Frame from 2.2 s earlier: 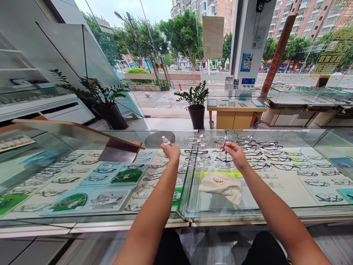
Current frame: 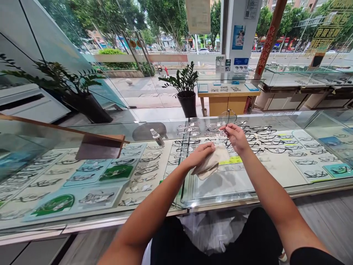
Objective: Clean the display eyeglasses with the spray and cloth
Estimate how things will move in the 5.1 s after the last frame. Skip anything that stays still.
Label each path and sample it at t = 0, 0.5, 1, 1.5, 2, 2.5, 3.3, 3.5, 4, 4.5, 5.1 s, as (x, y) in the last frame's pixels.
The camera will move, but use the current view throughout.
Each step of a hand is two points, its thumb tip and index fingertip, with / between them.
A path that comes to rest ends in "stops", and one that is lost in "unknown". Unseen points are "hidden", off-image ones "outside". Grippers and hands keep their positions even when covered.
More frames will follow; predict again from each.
beige cleaning cloth: (211, 162) (206, 152) (206, 155) (206, 158) (205, 156) (207, 152) (213, 156) (212, 158) (214, 158) (216, 156) (210, 156)
black half-rim eyeglasses: (226, 125) (225, 133) (224, 134) (226, 136) (227, 134) (231, 128) (218, 135) (215, 137) (217, 137) (216, 136) (214, 136)
left hand: (217, 148)/(211, 152) (206, 134)/(201, 140) (212, 140)/(211, 142) (213, 143)/(211, 146) (209, 138)/(208, 141) (208, 140)/(202, 146) (213, 146)/(211, 145) (216, 146)/(208, 143) (216, 146)/(209, 142) (216, 143)/(217, 143) (215, 144)/(216, 138)
right hand: (224, 127)/(226, 129) (225, 129)/(228, 132) (226, 132)/(225, 134) (230, 134)/(227, 136) (228, 131)/(227, 133) (232, 124)/(232, 126) (219, 134)/(218, 136) (217, 136)/(216, 138) (219, 134)/(219, 136) (218, 135)/(217, 135) (215, 137)/(213, 137)

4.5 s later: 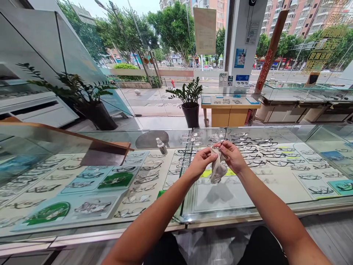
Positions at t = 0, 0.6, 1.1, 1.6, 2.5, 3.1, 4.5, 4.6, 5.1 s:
left hand: (218, 154)/(220, 154) (217, 154)/(218, 149) (216, 153)/(218, 146) (214, 150)/(218, 152) (215, 150)/(219, 148) (215, 149)/(217, 150) (213, 150)/(219, 151) (217, 153)/(221, 149) (213, 149)/(218, 152)

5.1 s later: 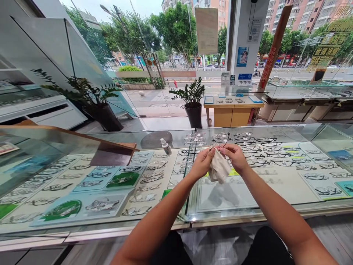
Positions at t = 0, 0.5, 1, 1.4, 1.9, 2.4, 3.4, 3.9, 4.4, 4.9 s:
beige cleaning cloth: (219, 166) (216, 167) (213, 162) (210, 161) (212, 167) (215, 165) (209, 170) (210, 167) (217, 168) (218, 162)
black half-rim eyeglasses: (218, 147) (218, 147) (220, 145) (218, 151) (217, 155) (218, 153) (218, 156) (218, 158) (218, 155) (224, 151)
left hand: (216, 149)/(221, 152) (218, 151)/(220, 150) (210, 144)/(211, 153) (209, 144)/(212, 149) (215, 149)/(211, 153) (217, 154)/(215, 148) (211, 147)/(213, 153) (213, 148)/(213, 154) (217, 155)/(215, 149) (208, 143)/(214, 148)
right hand: (220, 149)/(218, 150) (219, 149)/(216, 152) (222, 148)/(220, 152) (216, 155)/(218, 159) (216, 161)/(215, 164) (219, 154)/(218, 159) (217, 158)/(216, 164) (215, 160)/(215, 165) (218, 157)/(216, 163) (223, 150)/(222, 156)

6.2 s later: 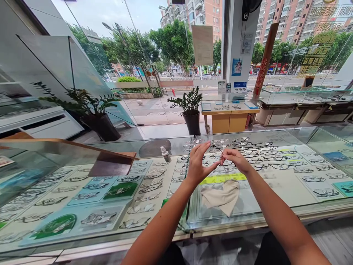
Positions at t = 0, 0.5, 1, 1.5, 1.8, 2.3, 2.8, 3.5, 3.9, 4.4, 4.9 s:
black half-rim eyeglasses: (217, 151) (217, 155) (209, 139) (204, 115) (207, 117) (209, 115) (209, 113) (206, 116) (204, 116) (204, 116) (210, 114)
left hand: (218, 160)/(211, 144) (217, 159)/(212, 146) (205, 139)/(187, 127) (197, 120)/(170, 104) (201, 128)/(174, 110) (200, 126)/(182, 107) (204, 124)/(181, 107) (204, 126)/(179, 107) (200, 125)/(177, 104) (201, 125)/(178, 103) (199, 126)/(181, 104)
right hand: (222, 155)/(225, 161) (222, 156)/(224, 161) (224, 146)/(231, 129) (223, 127)/(232, 105) (229, 131)/(239, 108) (229, 124)/(235, 106) (233, 123)/(237, 103) (224, 124)/(228, 111) (220, 124)/(226, 112) (221, 124)/(228, 111) (225, 122)/(235, 107)

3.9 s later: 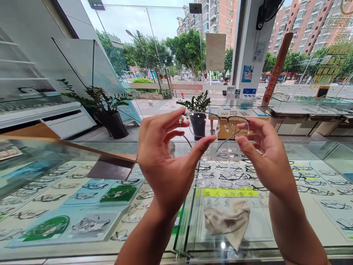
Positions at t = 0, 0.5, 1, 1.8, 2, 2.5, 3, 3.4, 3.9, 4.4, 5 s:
black half-rim eyeglasses: (217, 125) (218, 125) (224, 123) (229, 124) (226, 123) (227, 122) (226, 123) (227, 123) (231, 118) (225, 121) (222, 123)
left hand: (213, 137)/(188, 111) (214, 136)/(189, 109) (211, 137)/(192, 110) (214, 137)/(198, 112) (212, 137)/(195, 111) (212, 136)/(195, 110) (212, 135)/(196, 111) (214, 135)/(198, 111) (213, 131)/(197, 103) (213, 131)/(186, 101) (215, 134)/(179, 106)
right hand: (236, 137)/(242, 122) (237, 136)/(244, 121) (242, 134)/(254, 116) (245, 134)/(259, 116) (243, 134)/(256, 116) (246, 133)/(258, 111) (246, 132)/(256, 115) (247, 133)/(255, 116) (243, 133)/(263, 110) (237, 137)/(256, 108) (261, 122)/(251, 114)

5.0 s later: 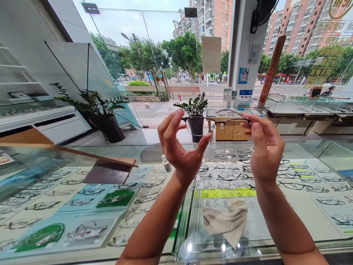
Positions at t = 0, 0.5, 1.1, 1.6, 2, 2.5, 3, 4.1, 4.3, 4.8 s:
black half-rim eyeglasses: (217, 125) (221, 126) (223, 127) (226, 129) (232, 135) (234, 131) (267, 130) (265, 153) (265, 154) (268, 158)
left hand: (211, 136)/(175, 109) (214, 136)/(184, 108) (217, 140)/(189, 111) (206, 130)/(201, 115) (216, 129)/(220, 134) (223, 131)/(230, 141) (205, 128)/(210, 139) (222, 161)/(218, 167) (225, 163)/(220, 172) (230, 187)/(228, 190)
right hand: (254, 123)/(244, 116) (256, 122)/(246, 122) (258, 123)/(251, 123) (250, 127)/(241, 124) (227, 141)/(224, 138) (232, 141)/(231, 140) (257, 135)/(264, 133) (269, 153)/(264, 153) (270, 153)/(264, 152) (268, 155)/(266, 156)

